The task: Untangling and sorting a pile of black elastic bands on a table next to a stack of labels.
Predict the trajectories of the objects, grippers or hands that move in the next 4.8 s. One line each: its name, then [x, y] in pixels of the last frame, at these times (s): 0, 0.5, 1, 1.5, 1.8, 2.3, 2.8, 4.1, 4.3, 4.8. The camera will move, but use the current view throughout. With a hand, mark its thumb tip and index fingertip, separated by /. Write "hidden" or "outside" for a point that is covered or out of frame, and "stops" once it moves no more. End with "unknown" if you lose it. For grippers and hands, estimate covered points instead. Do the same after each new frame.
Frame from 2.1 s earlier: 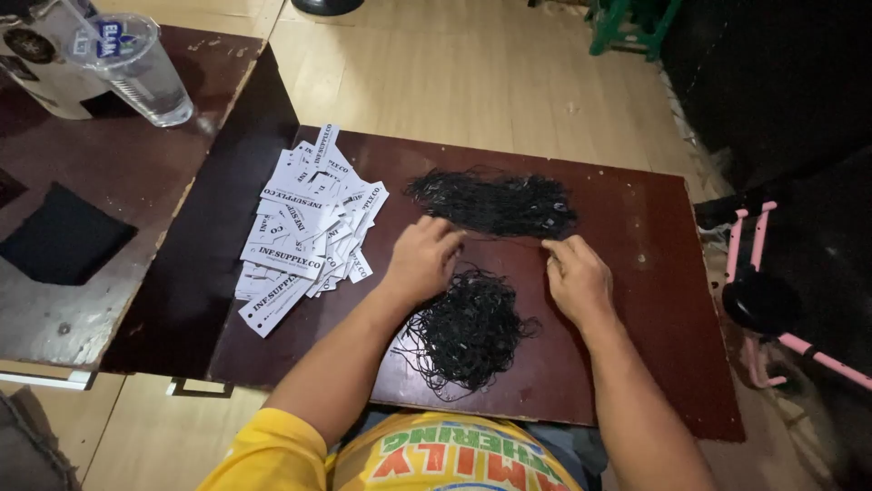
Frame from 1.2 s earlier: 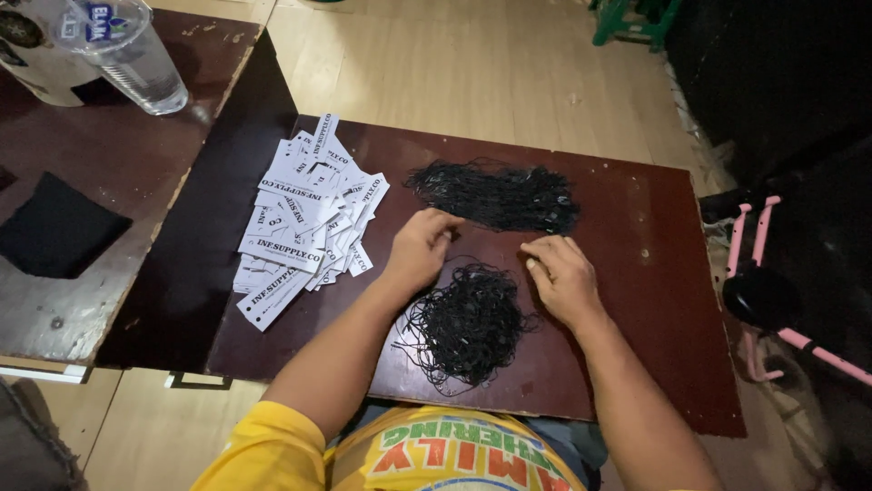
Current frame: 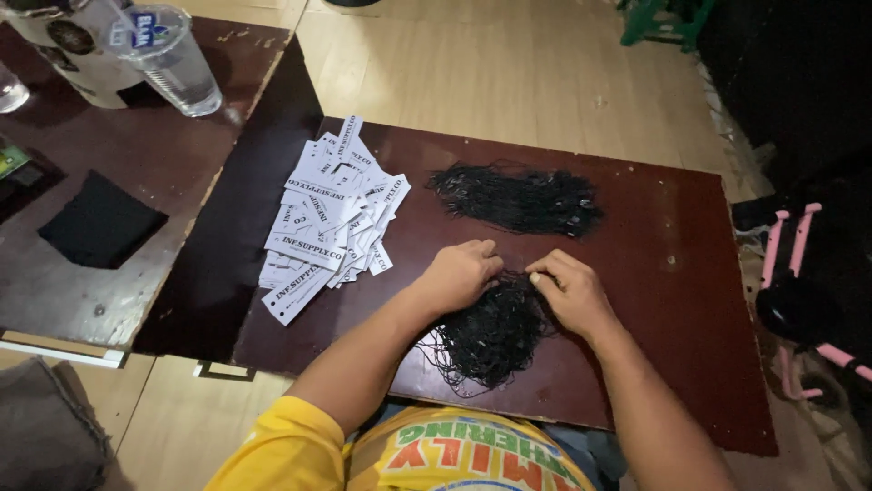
black elastic band: hidden [513, 281] [517, 278] [548, 261] [545, 251] [547, 258] [526, 235] [520, 241] [517, 240] [516, 230]
left hand: [494, 285]/[491, 274] [518, 279]/[518, 265] [510, 270]/[515, 262] [525, 288]/[526, 292] [498, 256]/[500, 261] [507, 280]/[497, 279] [461, 225]/[458, 226] [448, 232]/[454, 231] [454, 238]/[452, 240] [452, 232]/[456, 225]
right hand: [535, 274]/[527, 271] [514, 287]/[517, 276] [526, 275]/[521, 274] [576, 250]/[569, 245] [605, 243]/[597, 237] [596, 247]/[597, 236] [594, 247]/[595, 240] [598, 254]/[592, 245] [588, 260]/[576, 251] [582, 259]/[575, 247]

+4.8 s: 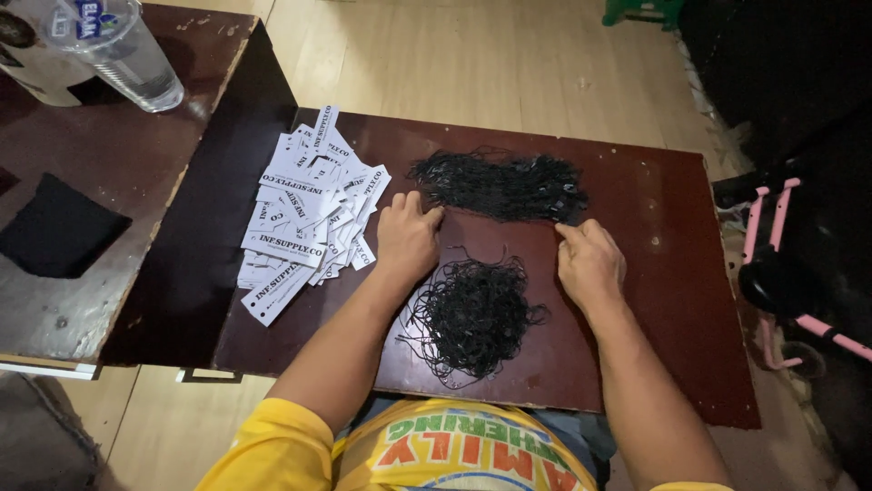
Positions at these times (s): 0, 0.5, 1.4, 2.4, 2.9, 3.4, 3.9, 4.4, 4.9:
black elastic band: hidden hidden hidden hidden [513, 277] [522, 265] [517, 261] [527, 251] [530, 241]
left hand: [435, 223]/[438, 216] [462, 241]/[465, 232] [493, 291]/[479, 274] [495, 294]/[489, 274] [478, 283]/[483, 278] [499, 267]/[484, 255] [522, 288]/[517, 225] [501, 266]/[506, 267] [488, 259]/[498, 247]
right hand: [567, 245]/[559, 233] [534, 258]/[524, 249] [517, 285]/[516, 274] [519, 276]/[515, 273] [531, 275]/[519, 265] [542, 254]/[538, 247] [523, 257]/[518, 250] [555, 238]/[551, 234] [579, 232]/[577, 229]

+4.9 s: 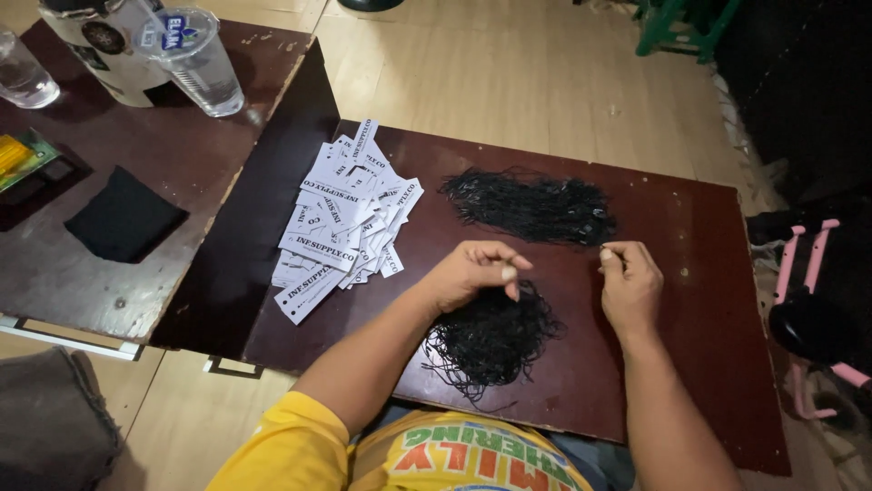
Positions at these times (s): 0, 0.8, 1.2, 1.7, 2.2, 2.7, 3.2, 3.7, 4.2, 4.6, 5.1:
black elastic band: [559, 259] [555, 246] [530, 238] [526, 244] [526, 242] [532, 249] [529, 238] hidden hidden hidden hidden
left hand: [516, 273]/[527, 262] [507, 249]/[513, 249] [473, 228]/[469, 227] [470, 239]/[459, 236] [453, 224]/[460, 212] [475, 249]/[478, 240] [479, 245]/[476, 229] [481, 242]/[478, 212] [523, 279]/[517, 262] [522, 305]/[511, 287] [508, 271]/[516, 261]
right hand: [608, 253]/[606, 251] [604, 251]/[605, 246] [592, 258]/[593, 249] [584, 261]/[587, 255] [602, 256]/[598, 248] [595, 266]/[589, 263] [585, 266]/[582, 256] [575, 262]/[576, 248] [548, 287]/[548, 284] [541, 290]/[541, 290] [556, 277]/[551, 272]

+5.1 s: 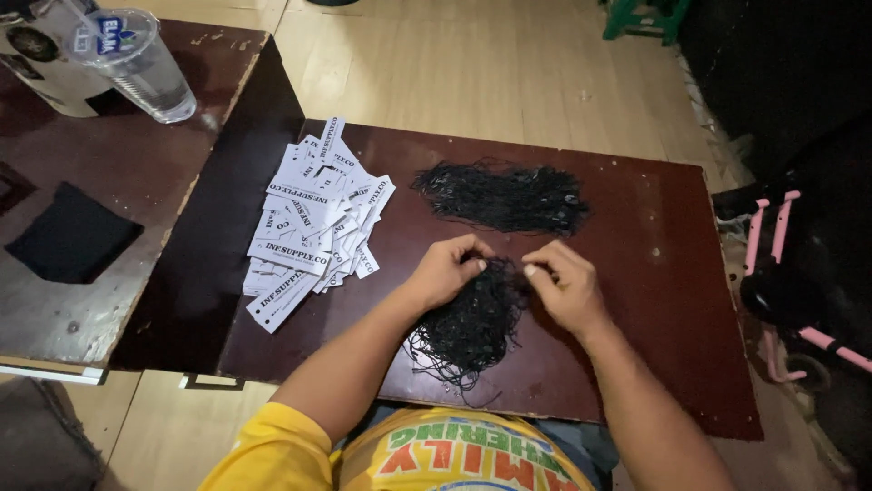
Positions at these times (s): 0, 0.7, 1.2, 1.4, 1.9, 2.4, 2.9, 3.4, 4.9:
black elastic band: hidden hidden [522, 281] [527, 275] [529, 273] [526, 241] [500, 233] [499, 240] hidden
left hand: [483, 266]/[491, 255] [505, 283]/[509, 255] [498, 289]/[505, 286] [484, 286]/[491, 289] [517, 315]/[508, 306] [477, 243]/[482, 253] [436, 235]/[429, 232] [434, 244]/[431, 240] [489, 268]/[474, 266]
right hand: [530, 269]/[524, 265] [512, 292]/[514, 286] [537, 269]/[533, 266] [548, 265]/[553, 259] [542, 258]/[536, 255] [586, 242]/[584, 238] [568, 251]/[563, 243] [571, 261]/[559, 255] [502, 268]/[501, 262]

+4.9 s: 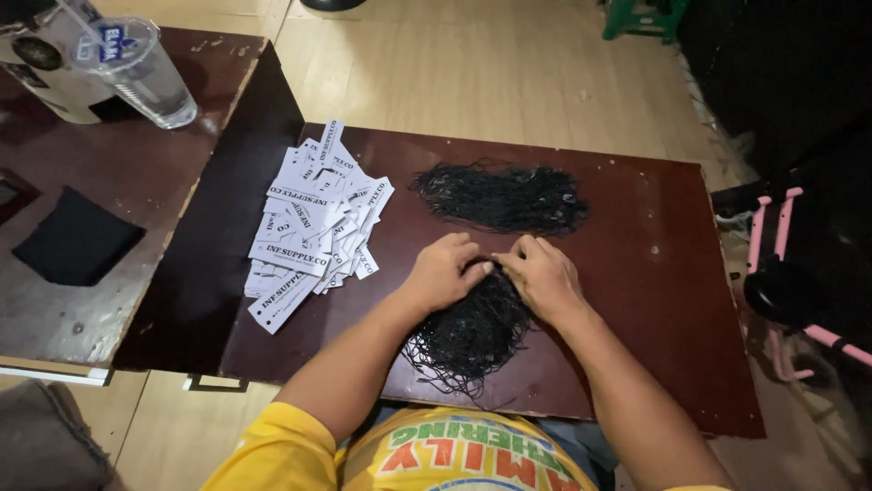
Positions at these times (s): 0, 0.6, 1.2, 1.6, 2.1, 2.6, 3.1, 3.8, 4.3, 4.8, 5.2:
black elastic band: hidden [512, 273] [517, 270] [530, 258] [521, 241] [500, 241] [496, 239] [506, 241] [503, 236] hidden hidden
left hand: [489, 266]/[474, 264] [508, 282]/[512, 239] [518, 286]/[514, 283] [500, 286]/[501, 284] [477, 247]/[478, 242] [447, 238]/[434, 234] [420, 223]/[416, 222] [466, 262]/[460, 259] [484, 263]/[485, 251] [473, 248]/[475, 235] [485, 284]/[477, 270]
right hand: [502, 266]/[501, 260] [525, 267]/[524, 264] [528, 260]/[523, 255] [568, 241]/[564, 236] [568, 245]/[568, 236] [558, 253]/[558, 246] [579, 248]/[570, 241] [567, 256]/[556, 248] [546, 258]/[534, 247] [529, 261]/[519, 251] [496, 293]/[494, 293]

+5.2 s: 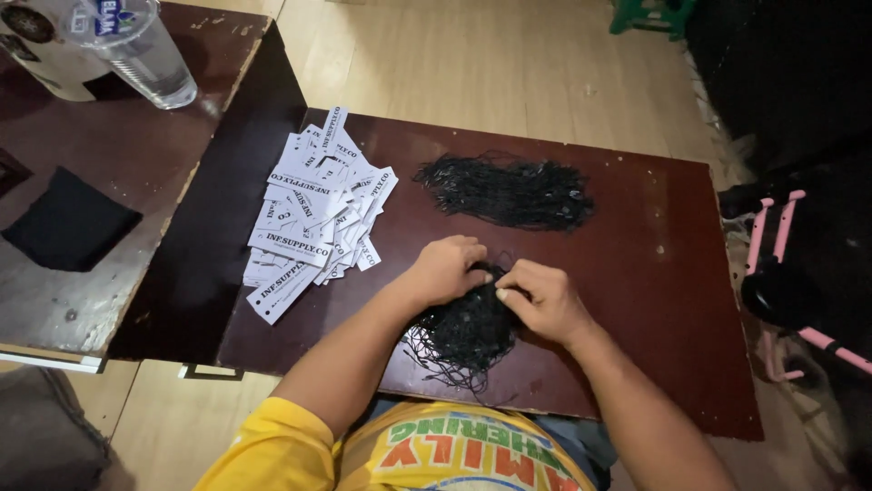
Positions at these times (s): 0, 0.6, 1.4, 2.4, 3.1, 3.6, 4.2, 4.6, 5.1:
black elastic band: hidden hidden hidden [512, 271] [520, 248] [525, 245] [506, 229] [500, 228] [508, 229]
left hand: [487, 280]/[479, 265] [483, 263]/[485, 248] [481, 260]/[483, 247] [506, 275]/[508, 270] [491, 259]/[495, 258] [496, 266]/[492, 266] [445, 220]/[440, 221] [442, 228]/[435, 222] [447, 232]/[446, 229]
right hand: [498, 290]/[497, 290] [503, 278]/[499, 274] [507, 277]/[501, 283] [527, 267]/[518, 262] [560, 247]/[555, 246] [561, 247]/[553, 238] [570, 247]/[570, 236] [560, 253]/[556, 240] [581, 249]/[568, 239]

